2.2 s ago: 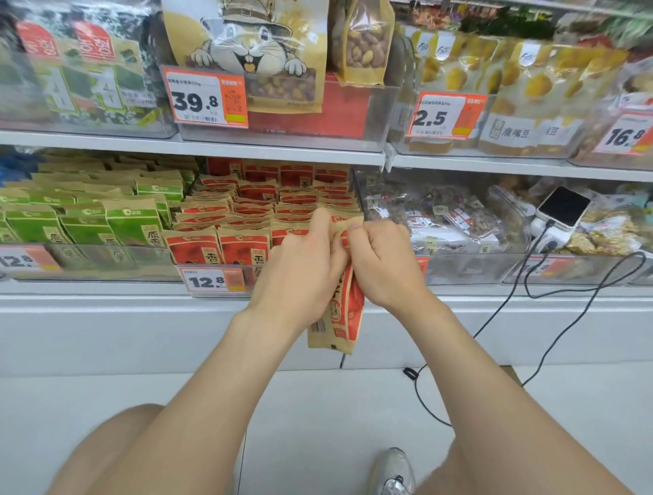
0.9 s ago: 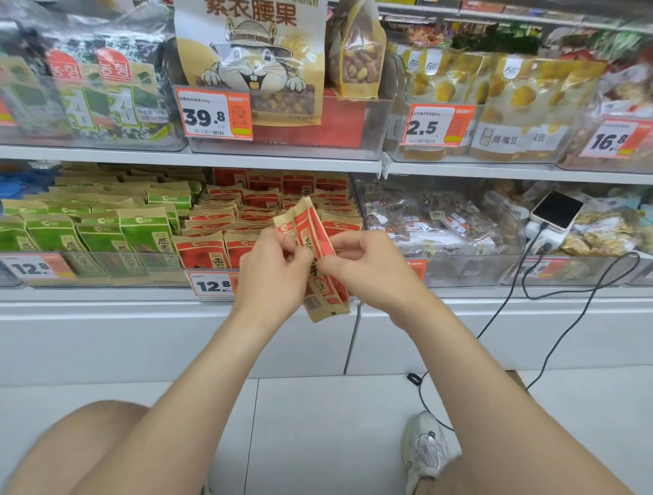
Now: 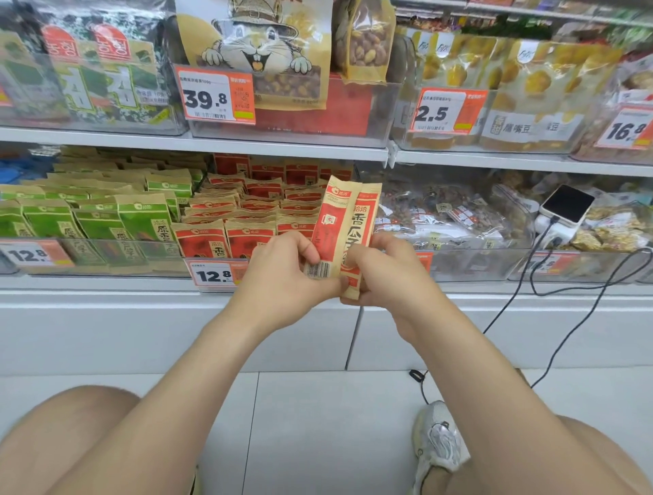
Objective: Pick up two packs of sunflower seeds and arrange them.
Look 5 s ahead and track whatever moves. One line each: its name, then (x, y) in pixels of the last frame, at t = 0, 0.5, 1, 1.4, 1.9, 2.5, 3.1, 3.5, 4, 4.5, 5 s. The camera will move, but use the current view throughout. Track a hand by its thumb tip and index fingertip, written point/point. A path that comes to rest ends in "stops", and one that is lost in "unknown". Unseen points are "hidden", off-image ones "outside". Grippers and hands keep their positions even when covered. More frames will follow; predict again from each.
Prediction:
red and tan sunflower seed pack: (343, 237) (342, 238) (333, 238) (326, 237) (328, 232) (307, 275) (318, 273) (323, 282) (336, 281) (328, 281) (353, 291)
left hand: (351, 282)/(315, 264) (345, 285)/(310, 270) (329, 283)/(304, 269) (330, 274)/(303, 257) (338, 266)/(315, 264) (322, 233)/(293, 232) (339, 234)/(310, 243) (348, 232)/(326, 254) (338, 241)/(348, 256) (333, 246)/(310, 227) (321, 242)/(338, 246)
right hand: (351, 257)/(344, 244) (346, 263)/(346, 244) (332, 277)/(331, 249) (330, 265)/(329, 251) (339, 281)/(333, 248) (328, 324)/(323, 292) (335, 294)/(329, 281) (336, 294)/(321, 260) (348, 258)/(338, 270) (357, 234)/(334, 253) (359, 240)/(365, 234)

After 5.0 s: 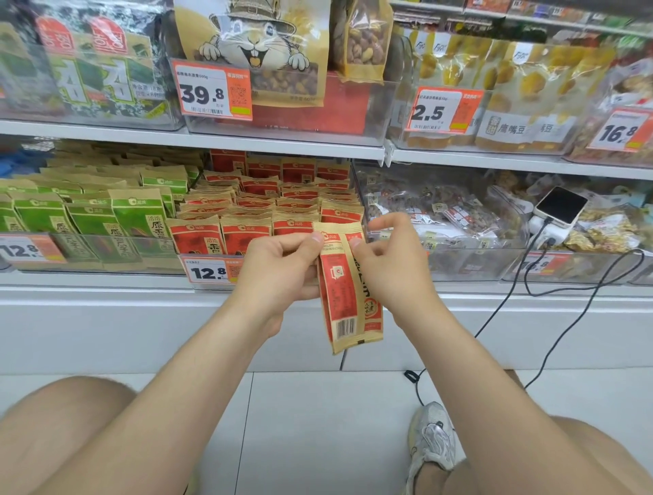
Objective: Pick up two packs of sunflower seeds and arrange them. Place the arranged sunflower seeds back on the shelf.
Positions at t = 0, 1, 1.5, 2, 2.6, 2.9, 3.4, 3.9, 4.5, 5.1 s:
red and tan sunflower seed pack: (348, 287) (324, 292) (318, 272) (368, 230) (365, 219) (383, 166) (340, 220) (342, 221) hidden hidden
red and tan sunflower seed pack: hidden hidden hidden hidden hidden hidden hidden hidden (341, 193) (338, 222)
left hand: (317, 238)/(334, 242) (301, 217)/(321, 228) (289, 208)/(307, 214) (346, 270)/(343, 258) (333, 266)/(332, 243) (308, 244)/(316, 218) (313, 228)/(322, 219) (319, 225)/(331, 218) (324, 230)/(335, 219) (306, 179)/(321, 206)
right hand: (354, 237)/(361, 231) (342, 218)/(324, 249) (327, 255)/(319, 257) (388, 218)/(374, 228) (384, 208)/(390, 204) (399, 186)/(424, 142) (359, 208)/(348, 205) (366, 201)/(357, 200) (360, 165)/(358, 164) (371, 175)/(370, 167)

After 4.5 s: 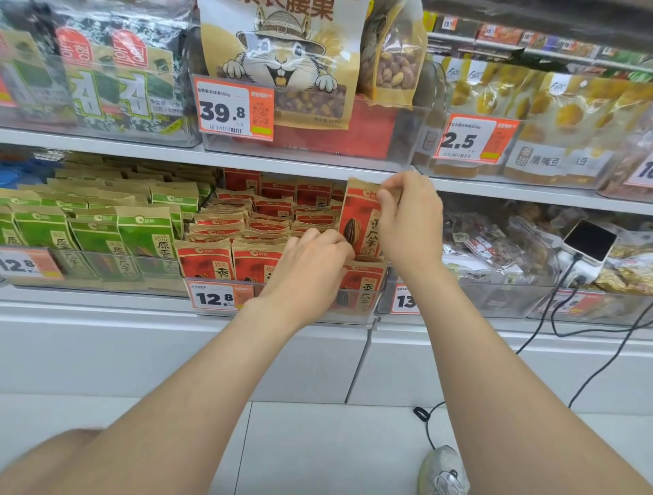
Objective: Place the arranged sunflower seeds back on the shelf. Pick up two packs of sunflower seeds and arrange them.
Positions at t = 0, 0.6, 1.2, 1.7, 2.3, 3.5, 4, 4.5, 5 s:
red and tan sunflower seed pack: (363, 220) (365, 256) (331, 300) (337, 303) (364, 261) (338, 274) (355, 291) (346, 289) (356, 258)
left hand: (343, 260)/(355, 248) (333, 208)/(346, 237) (340, 252)/(333, 256) (334, 260)/(343, 274) (362, 269)/(355, 307) (301, 242)/(330, 247) (335, 258)/(346, 258) (329, 253)/(343, 257) (353, 268)/(352, 302)
right hand: (385, 192)/(383, 190) (405, 207)/(404, 198) (349, 272)/(339, 276) (349, 276)/(339, 281) (375, 251)/(375, 292) (363, 280)/(350, 295) (345, 262)/(358, 261) (345, 265)/(347, 283) (360, 255)/(361, 288)

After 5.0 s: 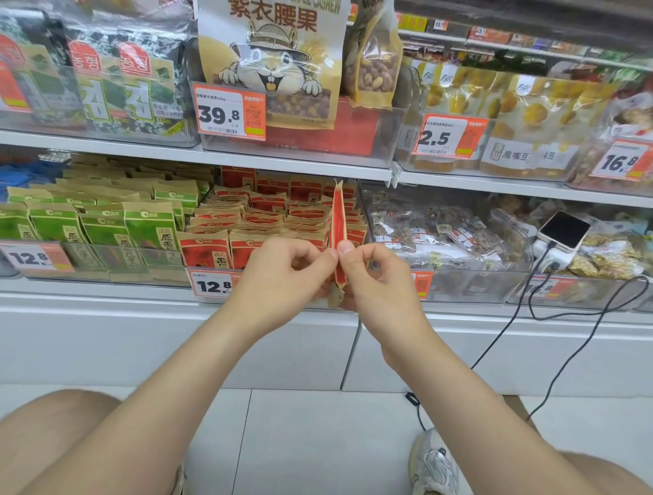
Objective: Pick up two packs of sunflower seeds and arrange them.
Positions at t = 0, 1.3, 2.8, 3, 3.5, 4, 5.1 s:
red and tan sunflower seed pack: (338, 243) (309, 230) (323, 285) (334, 295) (328, 298) (305, 277) (352, 249)
left hand: (335, 251)/(335, 281) (309, 223)/(323, 230) (297, 244)/(325, 248) (312, 254)/(339, 254) (316, 243)/(341, 247) (296, 228)/(317, 231) (335, 290)/(337, 230)
right hand: (342, 239)/(343, 269) (312, 276)/(329, 290) (325, 262)/(321, 254) (326, 256)/(338, 247) (335, 257)/(331, 257) (328, 287)/(299, 271) (365, 244)/(362, 254)

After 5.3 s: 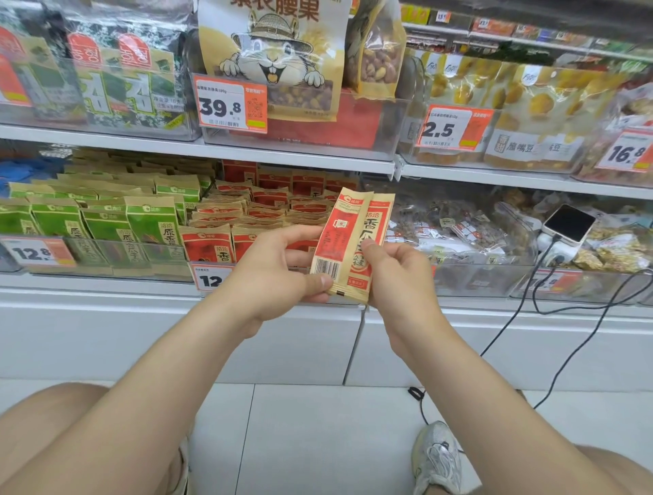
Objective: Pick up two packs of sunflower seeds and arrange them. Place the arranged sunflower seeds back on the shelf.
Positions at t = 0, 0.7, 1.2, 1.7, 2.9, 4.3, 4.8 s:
red and tan sunflower seed pack: (352, 245) (354, 230) (391, 191) (348, 224) hidden hidden hidden
red and tan sunflower seed pack: hidden hidden hidden hidden (351, 215) (332, 253) (332, 236)
left hand: (329, 284)/(333, 234) (312, 266)/(348, 255) (303, 201)/(319, 193) (331, 213)/(341, 207) (341, 188)/(333, 191) (333, 211)/(342, 222) (327, 188)/(328, 206)
right hand: (366, 240)/(364, 251) (381, 239)/(377, 197) (405, 194)/(411, 181) (370, 223)/(352, 211) (376, 212)/(379, 216) (340, 229)/(346, 253) (330, 239)/(341, 246)

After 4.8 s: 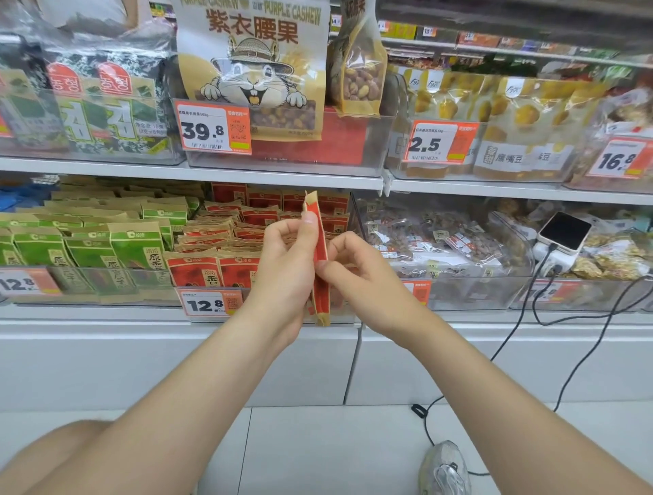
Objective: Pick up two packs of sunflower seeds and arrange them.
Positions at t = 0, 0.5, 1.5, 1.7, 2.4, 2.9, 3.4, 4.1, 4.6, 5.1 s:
red and tan sunflower seed pack: (318, 258) (325, 249) (303, 244) (308, 250) (319, 302) (317, 316) (327, 304) (339, 302) (334, 286) (340, 280)
left hand: (310, 210)/(313, 227) (299, 240)/(321, 238) (281, 224)/(291, 230) (285, 225)/(302, 234) (304, 228)/(323, 243) (302, 218)/(309, 270) (304, 223)/(327, 258) (330, 254)/(343, 249) (323, 259)/(336, 248) (327, 269)/(337, 259)
right hand: (316, 262)/(328, 268) (346, 232)/(344, 262) (326, 260)/(344, 289) (332, 263)/(347, 297) (340, 254)/(335, 274) (339, 250)/(331, 265) (356, 231)/(352, 262) (337, 238)/(346, 257) (338, 255)/(343, 258) (338, 271)/(346, 269)

